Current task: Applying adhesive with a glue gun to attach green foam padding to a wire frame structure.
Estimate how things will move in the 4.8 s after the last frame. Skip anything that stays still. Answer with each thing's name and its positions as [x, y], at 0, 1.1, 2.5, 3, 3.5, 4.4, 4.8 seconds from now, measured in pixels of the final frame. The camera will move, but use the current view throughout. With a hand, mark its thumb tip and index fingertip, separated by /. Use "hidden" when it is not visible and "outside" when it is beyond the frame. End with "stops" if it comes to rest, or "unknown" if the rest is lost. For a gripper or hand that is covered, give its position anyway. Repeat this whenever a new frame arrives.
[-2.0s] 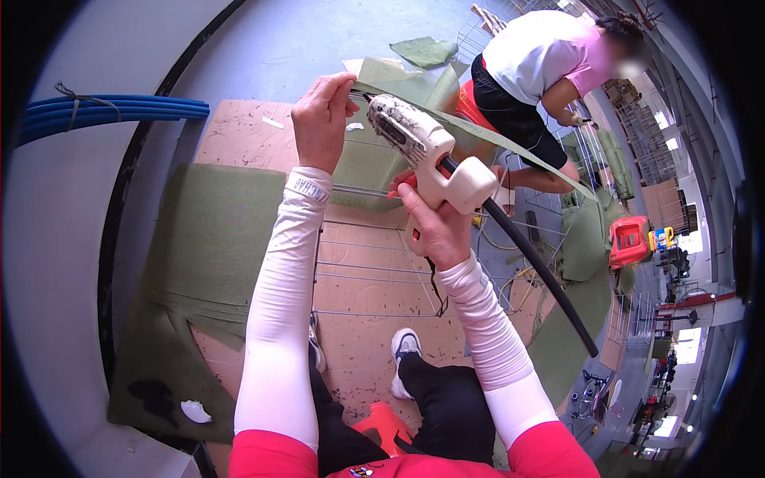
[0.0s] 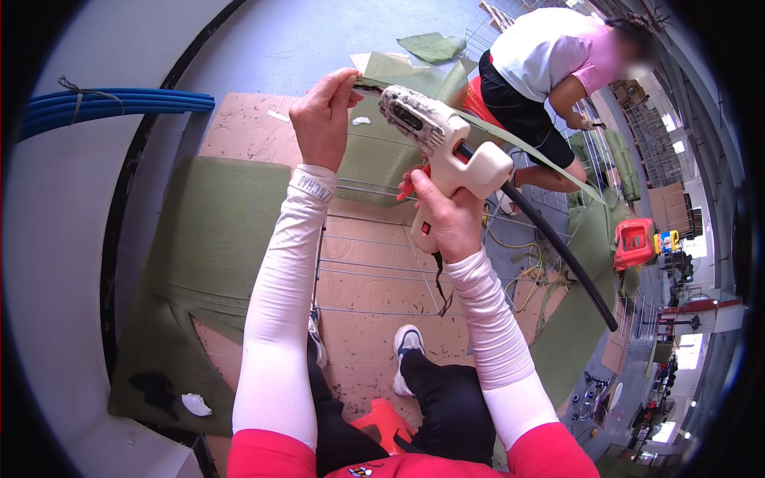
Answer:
white hot glue gun: [448, 149] [458, 156] [469, 162] [473, 163] [476, 164] [490, 173] [488, 171]
right hand: [419, 172]/[420, 164] [431, 180]/[434, 168] [441, 185]/[446, 171] unknown

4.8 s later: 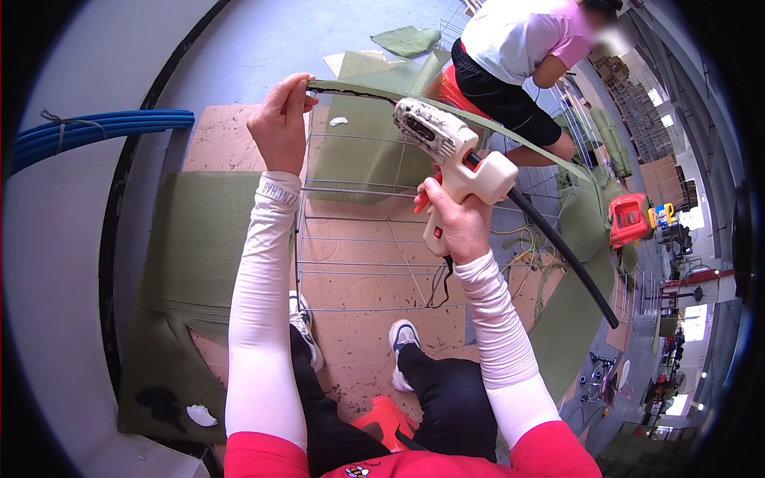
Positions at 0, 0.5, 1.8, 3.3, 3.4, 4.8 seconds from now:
white hot glue gun: [455, 158] [463, 163] [465, 163] [477, 168] [470, 168] [480, 174]
right hand: [428, 182]/[434, 169] [435, 189]/[440, 175] [437, 187]/[443, 173] [449, 189]/[453, 178] [445, 190]/[449, 179] [455, 194]/[457, 183]

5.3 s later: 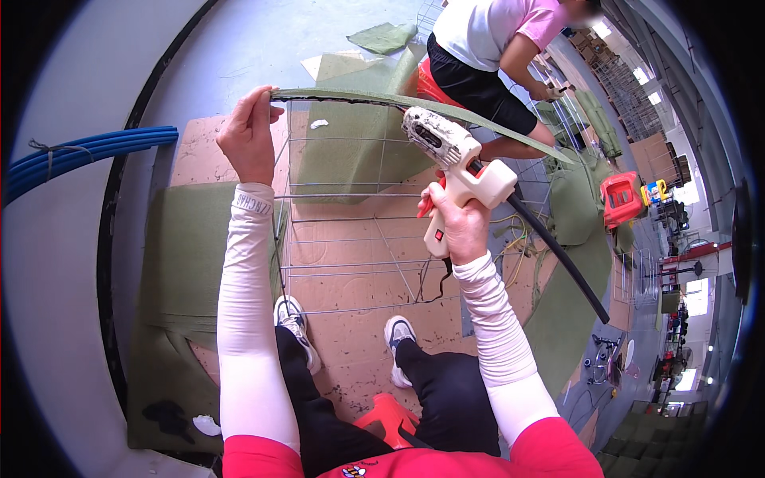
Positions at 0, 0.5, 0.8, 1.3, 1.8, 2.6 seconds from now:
white hot glue gun: [459, 165] [459, 164] [457, 163] [465, 166] [465, 168] [479, 169]
right hand: [434, 187]/[437, 175] [433, 186]/[436, 175] [430, 185]/[434, 175] [440, 190]/[444, 180] [440, 191]/[444, 182] [452, 189]/[455, 183]

